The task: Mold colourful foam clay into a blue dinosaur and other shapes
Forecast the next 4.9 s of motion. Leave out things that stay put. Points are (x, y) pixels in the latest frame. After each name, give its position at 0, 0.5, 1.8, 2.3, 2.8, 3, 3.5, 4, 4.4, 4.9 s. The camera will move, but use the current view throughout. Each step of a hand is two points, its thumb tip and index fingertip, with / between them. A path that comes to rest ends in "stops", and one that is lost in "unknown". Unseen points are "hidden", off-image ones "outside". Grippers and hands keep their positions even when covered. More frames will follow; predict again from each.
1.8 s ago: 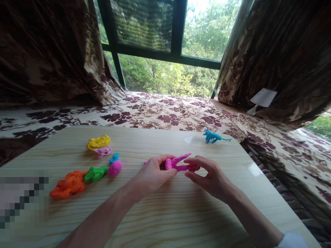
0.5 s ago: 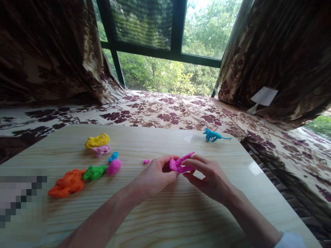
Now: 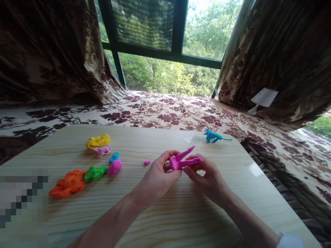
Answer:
pink clay figure with two prongs: (180, 162) (183, 163) (190, 175) (180, 161) (180, 161) (182, 164) (182, 164) (183, 163) (182, 161) (184, 164)
left hand: (183, 169)/(182, 155) (185, 164)/(184, 155) (189, 173)/(190, 167) (184, 166)/(187, 163) (185, 165)/(185, 162) (185, 167)/(186, 163) (184, 168)/(185, 164) (185, 165)/(186, 161) (186, 166)/(185, 160) (187, 166)/(186, 158)
right hand: (187, 169)/(187, 164) (190, 171)/(185, 164) (188, 171)/(185, 173) (187, 167)/(185, 171) (189, 168)/(186, 165) (189, 172)/(185, 167) (188, 174)/(184, 170) (189, 166)/(186, 163) (186, 167)/(185, 171) (189, 165)/(186, 168)

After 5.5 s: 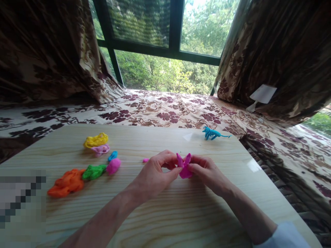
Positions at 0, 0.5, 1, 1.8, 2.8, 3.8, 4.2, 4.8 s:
left hand: (184, 167)/(188, 167) (184, 166)/(184, 165) (181, 168)/(185, 164) (184, 175)/(186, 177) (182, 163)/(184, 161) (184, 164)/(184, 158) (183, 167)/(184, 160) (180, 169)/(181, 168)
right hand: (189, 166)/(180, 165) (186, 165)/(180, 163) (188, 165)/(181, 163) (190, 168)/(182, 168) (190, 161)/(182, 158) (187, 162)/(182, 160) (186, 164)/(185, 164) (184, 167)/(183, 170)

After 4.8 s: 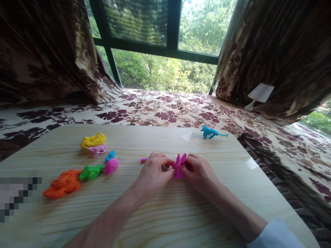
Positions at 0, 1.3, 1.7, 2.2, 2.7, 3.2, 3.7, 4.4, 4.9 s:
left hand: (177, 168)/(179, 167) (176, 161)/(179, 164) (177, 162)/(178, 160) (177, 160)/(178, 154) (175, 158)/(178, 153) (176, 157)/(180, 155) (173, 160)/(172, 151) (179, 163)/(182, 156) (179, 161)/(183, 155)
right hand: (182, 166)/(181, 169) (181, 163)/(178, 163) (181, 163)/(178, 163) (185, 156)/(180, 158) (184, 159)/(181, 147) (185, 159)/(180, 158) (190, 155)/(183, 147) (184, 162)/(181, 159) (186, 161)/(181, 161)

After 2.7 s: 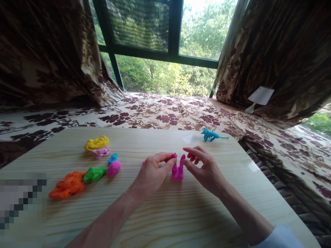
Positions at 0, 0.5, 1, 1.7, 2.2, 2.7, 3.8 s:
left hand: (176, 160)/(179, 155) (177, 160)/(181, 157) (174, 162)/(174, 154) (180, 166)/(183, 158) (180, 164)/(184, 157) (180, 163)/(183, 157) (177, 159)/(181, 156)
right hand: (185, 161)/(183, 150) (186, 162)/(181, 161) (191, 158)/(184, 150) (185, 164)/(182, 161) (187, 164)/(182, 163) (187, 162)/(184, 165) (183, 168)/(178, 163)

